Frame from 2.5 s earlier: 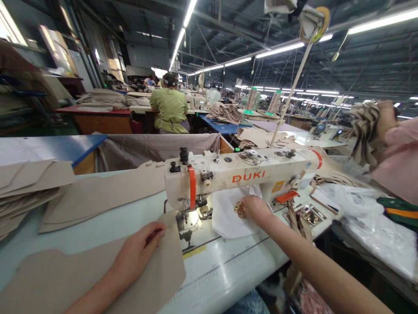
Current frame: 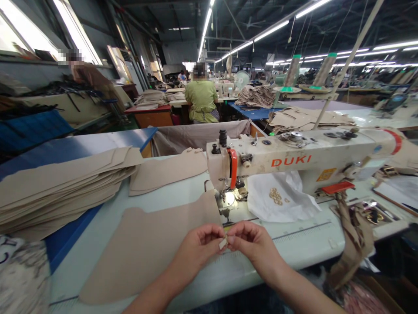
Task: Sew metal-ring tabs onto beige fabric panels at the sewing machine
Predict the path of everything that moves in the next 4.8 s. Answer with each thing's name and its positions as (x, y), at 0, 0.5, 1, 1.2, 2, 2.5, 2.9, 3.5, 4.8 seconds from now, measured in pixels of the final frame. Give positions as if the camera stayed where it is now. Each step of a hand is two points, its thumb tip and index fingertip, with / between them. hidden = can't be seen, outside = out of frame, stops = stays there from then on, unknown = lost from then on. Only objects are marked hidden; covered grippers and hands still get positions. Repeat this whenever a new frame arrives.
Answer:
beige fabric panel: (150, 244) (150, 244) (150, 244) (150, 244) (150, 244) (152, 246) (153, 262) stops
small gold metal ring: (226, 237) (222, 245) (224, 241) (224, 241) (224, 239) (229, 235) (211, 217) (215, 216) hidden
small beige fabric tab: (223, 244) (222, 249) (224, 245) (225, 244) (226, 243) (235, 235) (217, 217) stops
left hand: (230, 241)/(224, 242) (219, 249)/(217, 250) (224, 244)/(218, 246) (224, 243)/(219, 243) (222, 243)/(222, 245) (211, 215)/(212, 202) (212, 231)/(212, 212) (215, 218)/(218, 226) (215, 216)/(219, 223)
right hand: (226, 240)/(229, 240) (225, 250)/(226, 252) (230, 242)/(232, 250) (230, 244)/(232, 250) (231, 243)/(230, 251) (237, 234)/(238, 239) (220, 220)/(219, 220) (222, 219)/(220, 223) (234, 237)/(230, 234)

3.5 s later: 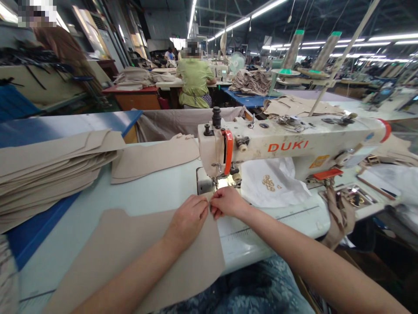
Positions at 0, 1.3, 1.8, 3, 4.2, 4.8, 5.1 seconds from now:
beige fabric panel: (138, 256) (137, 253) (139, 252) (139, 251) (158, 224) (157, 220) (159, 218)
small beige fabric tab: (210, 203) (210, 201) (211, 204) (211, 205) (217, 188) stops
left hand: (207, 205)/(209, 213) (207, 203)/(210, 210) (209, 203)/(210, 209) (212, 204)/(213, 209) (216, 189)/(219, 190) stops
right hand: (214, 206)/(212, 210) (226, 224)/(222, 221) (214, 225)/(214, 223) (214, 224)/(214, 225) (220, 201)/(219, 199) (219, 198)/(219, 198) (219, 197)/(219, 197)

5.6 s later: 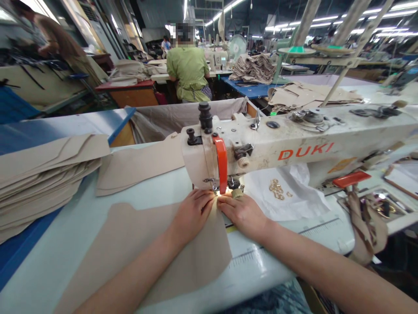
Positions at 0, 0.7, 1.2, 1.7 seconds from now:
left hand: (214, 199)/(217, 198) (211, 209)/(216, 199) stops

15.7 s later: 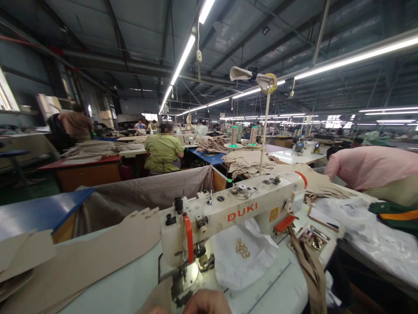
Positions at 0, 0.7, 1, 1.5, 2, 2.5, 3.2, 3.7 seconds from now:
beige fabric panel: (155, 300) (155, 300) (155, 300) (155, 300) outside outside outside outside
small beige fabric tab: hidden outside outside outside outside outside (175, 312) (176, 310)

